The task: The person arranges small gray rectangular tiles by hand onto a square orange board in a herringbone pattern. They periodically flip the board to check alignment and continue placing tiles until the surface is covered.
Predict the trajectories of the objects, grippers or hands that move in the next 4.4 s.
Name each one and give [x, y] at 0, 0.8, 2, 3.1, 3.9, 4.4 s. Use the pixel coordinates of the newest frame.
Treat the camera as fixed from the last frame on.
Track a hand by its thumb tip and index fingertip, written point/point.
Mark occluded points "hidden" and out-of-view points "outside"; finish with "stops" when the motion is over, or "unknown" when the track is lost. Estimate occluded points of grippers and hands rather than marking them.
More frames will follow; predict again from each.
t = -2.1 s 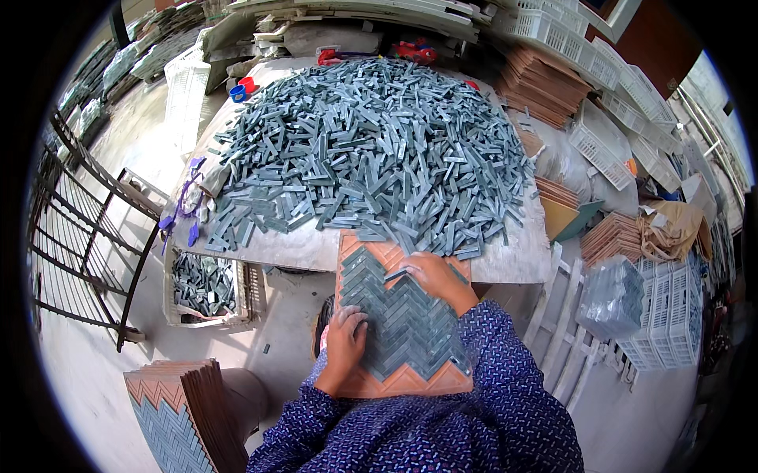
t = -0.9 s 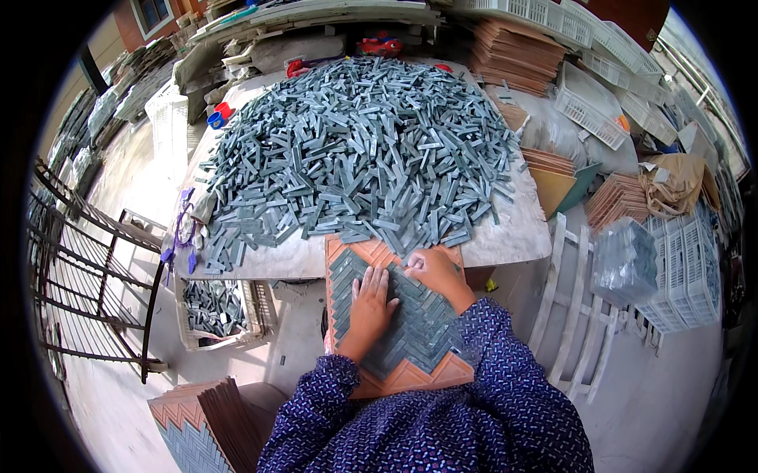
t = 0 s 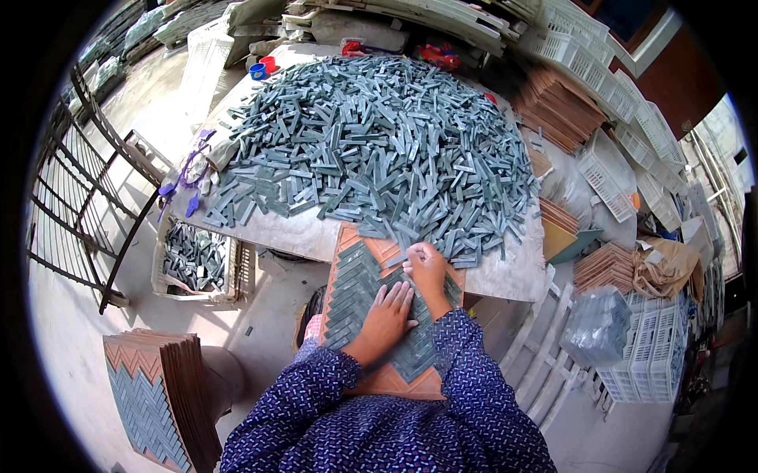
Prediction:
small gray rectangular tile: hidden hidden hidden [388, 238] [408, 248] [414, 253]
left hand: [415, 324]/[413, 289] [380, 292]/[377, 264] [385, 296]/[385, 271] [382, 296]/[382, 273] [383, 295]/[380, 269] [387, 299]/[384, 272]
right hand: [408, 250]/[407, 253] [402, 261]/[399, 256] [402, 256]/[409, 251] [398, 255]/[392, 251] [415, 254]/[418, 250] [421, 265]/[423, 257]

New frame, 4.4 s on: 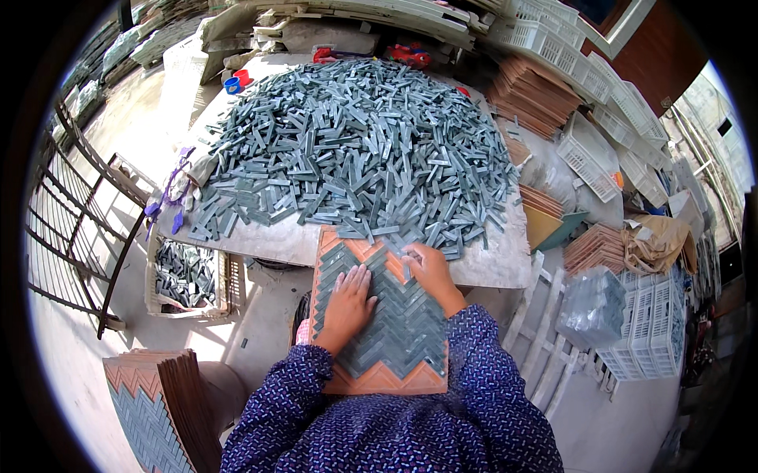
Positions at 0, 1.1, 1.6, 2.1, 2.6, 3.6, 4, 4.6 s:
small gray rectangular tile: hidden [401, 246] [396, 266] [395, 265] hidden hidden hidden hidden
small gray rectangular tile: hidden hidden hidden hidden [385, 249] [415, 267] [413, 269] hidden
right hand: [404, 262]/[405, 254] [402, 253]/[409, 247] [405, 277]/[409, 267] [403, 273]/[402, 266] [391, 262]/[395, 257] [428, 265]/[424, 263] [421, 266]/[416, 262] [408, 248]/[409, 245]

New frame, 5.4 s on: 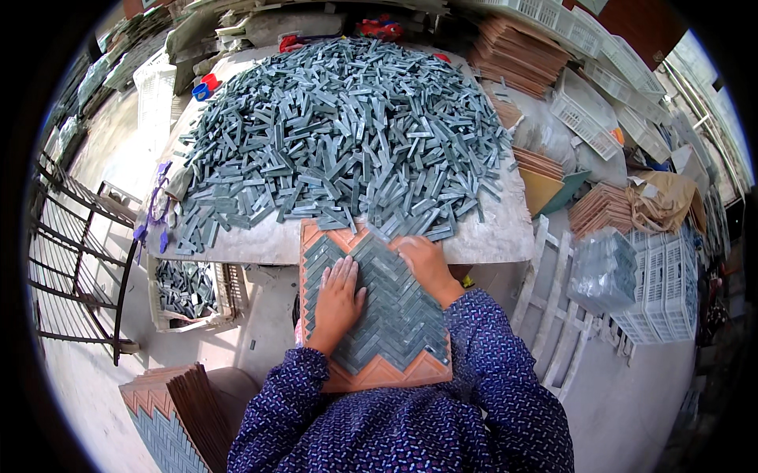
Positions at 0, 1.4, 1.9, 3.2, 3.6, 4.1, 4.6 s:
orange herringbone board filled with gray tiles: [375, 306] [375, 306] [375, 306] [376, 327] stops
left hand: [362, 289]/[356, 262] [359, 288]/[353, 262] [360, 289]/[354, 262] [304, 326]/[306, 315] [311, 334]/[309, 321] [315, 337]/[310, 324] [320, 339]/[310, 324]
right hand: [405, 254]/[400, 249] [429, 242]/[431, 240] [432, 252]/[427, 242] [452, 283]/[452, 260] [421, 244]/[388, 238] [415, 198]/[400, 185] [387, 252]/[378, 236]

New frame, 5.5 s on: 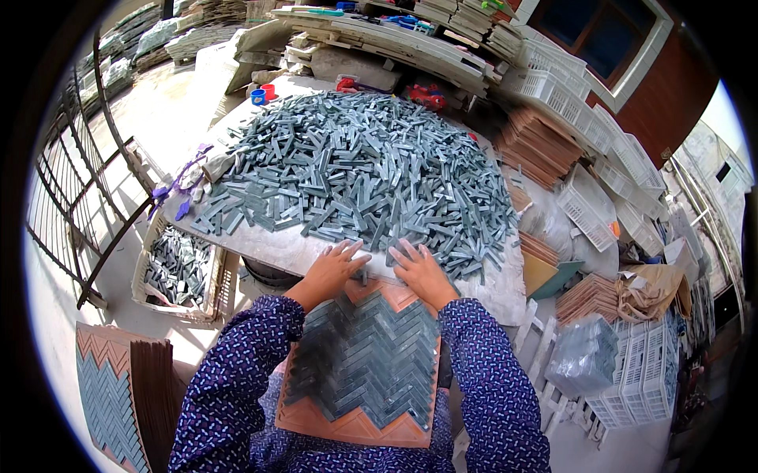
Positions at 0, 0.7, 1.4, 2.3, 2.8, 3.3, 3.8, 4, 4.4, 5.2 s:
left hand: [345, 277]/[368, 257] [352, 255]/[357, 246] [394, 314]/[412, 287] [382, 367]/[393, 331] [325, 395]/[318, 354] [330, 416]/[321, 376] [315, 387]/[306, 346] [333, 368]/[327, 324] [361, 339]/[361, 299] [349, 410]/[346, 367]
right hand: [407, 276]/[398, 268] [459, 349]/[461, 341] [441, 373]/[443, 369] [403, 405]/[416, 379] [382, 430]/[389, 394] [388, 344]/[403, 314] [394, 357]/[408, 320] [427, 353]/[439, 327] [460, 370]/[464, 355] [456, 379]/[457, 368]

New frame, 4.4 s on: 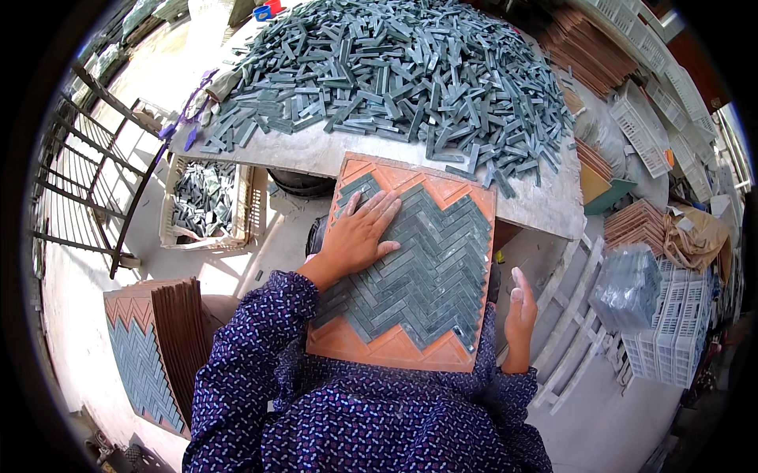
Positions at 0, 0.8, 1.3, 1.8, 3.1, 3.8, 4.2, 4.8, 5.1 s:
left hand: [398, 247]/[397, 199] [385, 332]/[381, 281] [294, 293]/[304, 282] [315, 304]/[324, 310] [274, 281]/[278, 288] [277, 269]/[281, 271] [290, 281]/[274, 254] [281, 280]/[270, 257] [283, 274]/[274, 254]
right hand: [511, 285]/[514, 267] [505, 295]/[506, 282] [505, 293]/[500, 284] [508, 291]/[505, 282] [484, 288]/[483, 282] [479, 211]/[482, 201] [475, 214]/[477, 205] [470, 212]/[472, 203] [502, 215]/[508, 206]

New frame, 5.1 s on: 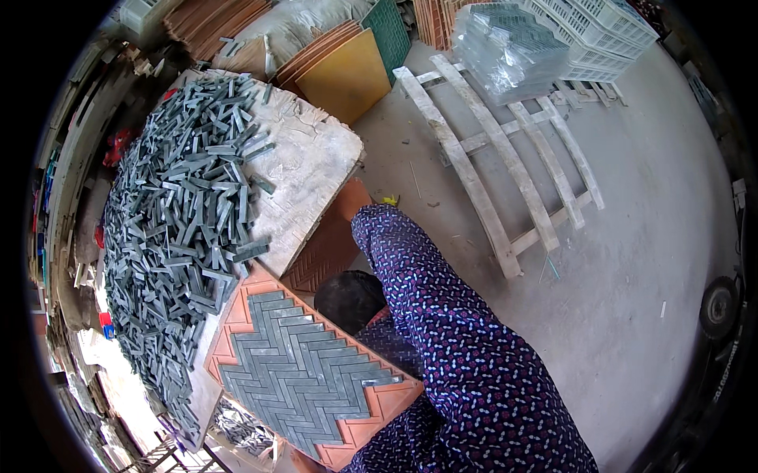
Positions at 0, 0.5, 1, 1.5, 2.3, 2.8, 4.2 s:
orange herringbone board filled with gray tiles: [306, 367] [306, 365] [304, 366] [302, 364] [292, 387] [292, 387] hidden
empty orange herringbone board: hidden hidden [363, 215] [484, 217] [396, 139] [151, 399] [300, 381]
left hand: [295, 437]/[283, 428] [290, 435]/[283, 425] [290, 439]/[285, 426] [300, 430]/[313, 428] [289, 447]/[299, 444] [150, 455]/[165, 411] [280, 437]/[276, 417]
right hand: [333, 195]/[329, 181] [335, 190]/[328, 179] [337, 236]/[339, 235] [535, 217]/[536, 211] [544, 179]/[526, 154] [195, 372]/[178, 363] [321, 308]/[300, 305]

